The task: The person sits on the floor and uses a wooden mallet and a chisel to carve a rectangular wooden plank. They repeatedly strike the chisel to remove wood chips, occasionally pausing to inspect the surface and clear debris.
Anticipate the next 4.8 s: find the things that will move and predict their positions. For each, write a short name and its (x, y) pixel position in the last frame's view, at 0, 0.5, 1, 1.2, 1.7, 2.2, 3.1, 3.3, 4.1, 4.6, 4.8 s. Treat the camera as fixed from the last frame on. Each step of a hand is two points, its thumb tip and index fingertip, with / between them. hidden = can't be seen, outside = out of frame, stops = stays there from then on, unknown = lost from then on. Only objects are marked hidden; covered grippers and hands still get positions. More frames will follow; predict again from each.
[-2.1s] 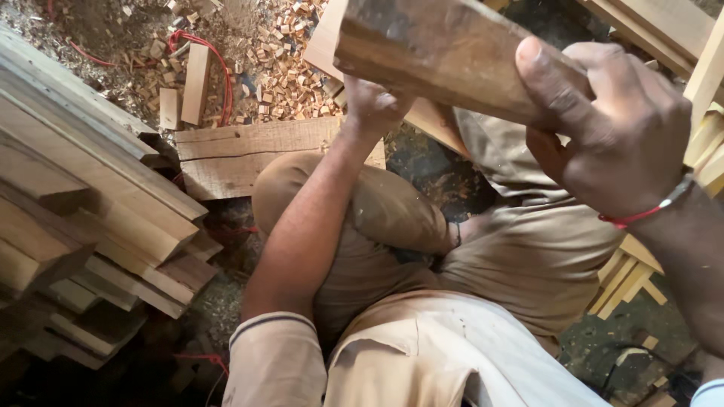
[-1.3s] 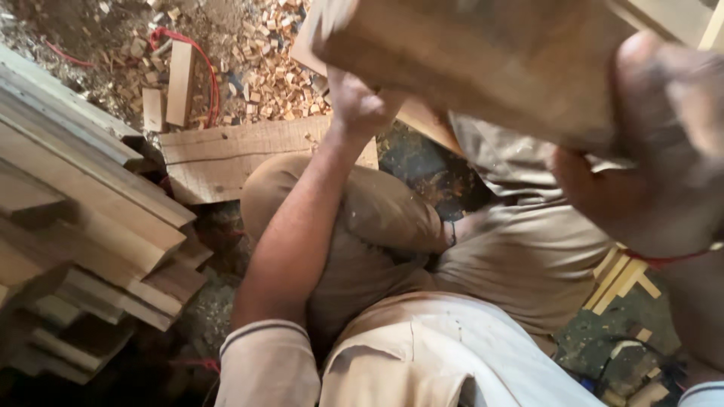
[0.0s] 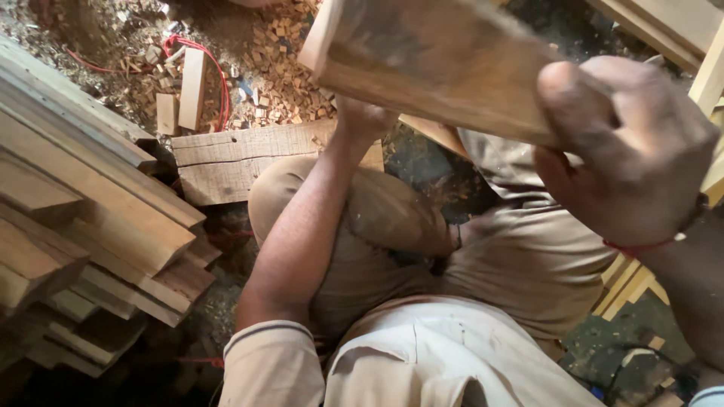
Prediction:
dark wooden mallet (club): (452, 66) (437, 59) (429, 66) (429, 73) (483, 128) (447, 234) (426, 250) stops
chisel with wooden handle: hidden hidden hidden hidden (337, 54) (334, 50) (460, 183) (470, 189) (466, 140) (418, 34) (479, 46)
thin pale wooden slat: hidden hidden hidden hidden hidden hidden hidden hidden (302, 38) (266, 60) (303, 51)
left hand: (402, 87)/(390, 74) (370, 69)/(372, 49) (410, 73)/(404, 56) (417, 74)/(411, 53) (374, 47)/(360, 33) (372, 62)/(371, 51) (380, 72)/(372, 67) (375, 70)/(369, 66) (247, 46)/(242, 38) (199, 53)/(185, 51) (220, 14)/(222, 16)
right hand: (543, 123)/(538, 78) (538, 130)/(533, 74) (535, 117)/(523, 59) (531, 124)/(521, 71) (499, 207)/(528, 121) (465, 261)/(472, 213) (462, 236)/(449, 220) (470, 248)/(456, 227) (453, 187)/(445, 176) (402, 75)/(396, 78) (448, 88)/(439, 87)

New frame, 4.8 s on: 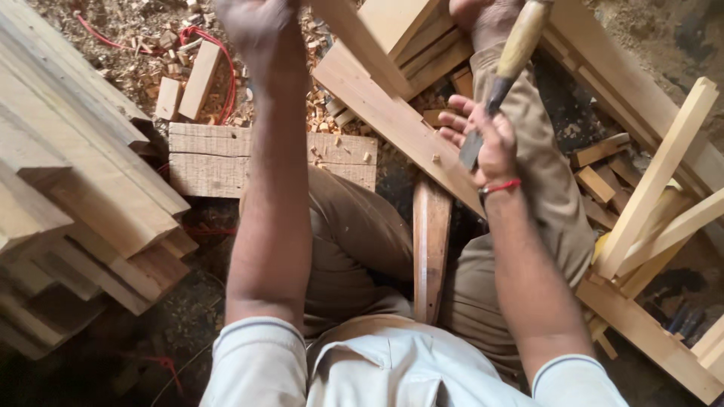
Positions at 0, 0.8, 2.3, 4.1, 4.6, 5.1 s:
dark wooden mallet (club): (430, 246) (430, 246) (430, 246) (469, 269) (480, 264) (564, 173)
chisel with wooden handle: (505, 77) (489, 104) (519, 176) hidden hidden (472, 112)
thin pale wooden slat: (356, 40) (422, 53) outside hidden hidden hidden
left hand: outside (428, 74)/(420, 63) (421, 77)/(394, 68) unknown
right hand: (471, 108)/(460, 106) (430, 144)/(450, 147) (473, 225)/(481, 217) (456, 271)/(455, 230) (466, 291)/(488, 230) (549, 233)/(622, 191)

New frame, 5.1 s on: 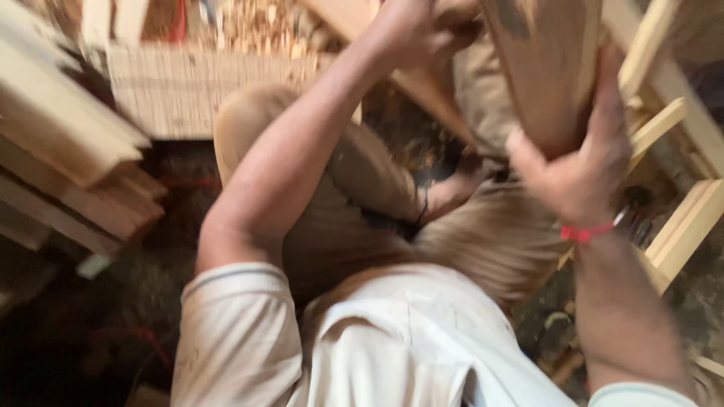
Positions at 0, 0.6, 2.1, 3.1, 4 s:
dark wooden mallet (club): (549, 68) (484, 262) (454, 229) (455, 253) (466, 232)
chisel with wooden handle: (455, 14) outside outside outside outside
left hand: (488, 31)/(492, 1) outside (330, 21)/(326, 3) outside outside
right hand: (530, 140)/(605, 78) (485, 312)/(506, 244) (456, 256)/(433, 178) (463, 285)/(442, 200) (489, 275)/(466, 197)

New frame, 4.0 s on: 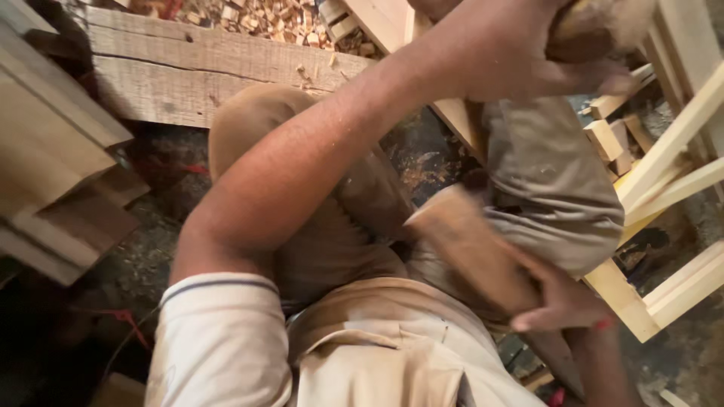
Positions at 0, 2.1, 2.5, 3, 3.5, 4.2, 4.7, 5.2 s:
dark wooden mallet (club): (498, 277) (723, 60) outside outside outside outside (708, 57) outside
chisel with wooden handle: (588, 28) (558, 12) (558, 9) (551, 1) (548, 5) (571, 5) (564, 3) (558, 1)
left hand: (623, 79)/outside (590, 42)/(559, 13) (580, 47)/outside (558, 45)/(557, 8) (560, 46)/outside (582, 46)/outside unknown
right hand: (517, 328)/(501, 240) (664, 150)/(690, 111) (678, 148)/(708, 106) (687, 146)/outside (683, 131)/outside (711, 139)/(720, 112) (679, 122)/(707, 85) (680, 116)/outside

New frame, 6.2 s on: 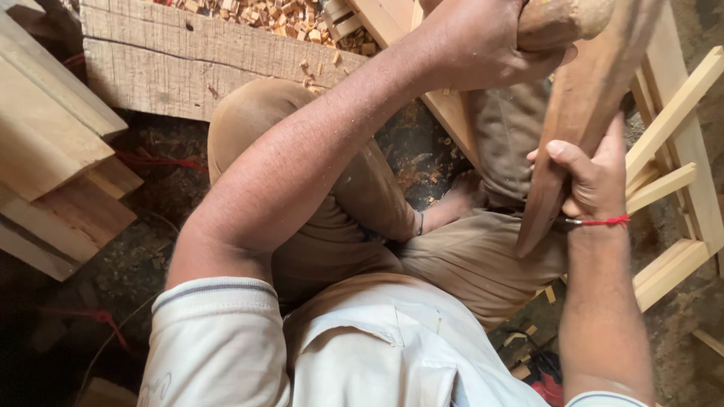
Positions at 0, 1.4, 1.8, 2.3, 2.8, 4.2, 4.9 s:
dark wooden mallet (club): (583, 107) (659, 172) (693, 138) (582, 108) (578, 105) (652, 73) (720, 158)
chisel with wooden handle: (557, 20) (543, 21) (540, 27) (550, 27) (548, 15) (536, 26) (542, 23)
left hand: (567, 56)/outside (550, 64)/(560, 8) (539, 69)/outside (559, 71)/(570, 7) (557, 55)/(564, 21) (547, 66)/(557, 8) (544, 66)/(558, 2)
right hand: (552, 146)/(581, 93) (588, 158)/(693, 98) (596, 163)/(709, 109) (558, 143)/(581, 92) (552, 143)/(578, 92) (647, 142)/(668, 124) (629, 160)/(711, 118)

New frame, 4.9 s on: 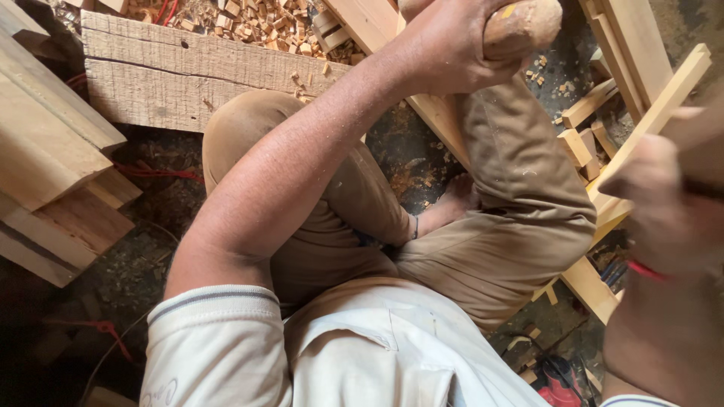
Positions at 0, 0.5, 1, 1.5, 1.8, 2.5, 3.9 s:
dark wooden mallet (club): (692, 147) (591, 98) (447, 252) (434, 221) stops
chisel with wooden handle: (517, 28) (499, 39) (479, 32) (461, 71) (473, 114) (501, 80) (503, 133)
left hand: (523, 69)/(531, 8) (503, 66)/(519, 1) (488, 70)/(499, 28) (488, 94)/(477, 72) (517, 128)/(505, 100) (407, 23)/outside (413, 16)/(369, 19)
right hand: (610, 155)/(682, 109) (533, 180)/(612, 109) (439, 269)/(449, 207) (425, 219)/(439, 187) (448, 131)/(492, 77) (477, 109)/(470, 98) (473, 158)/(471, 139)

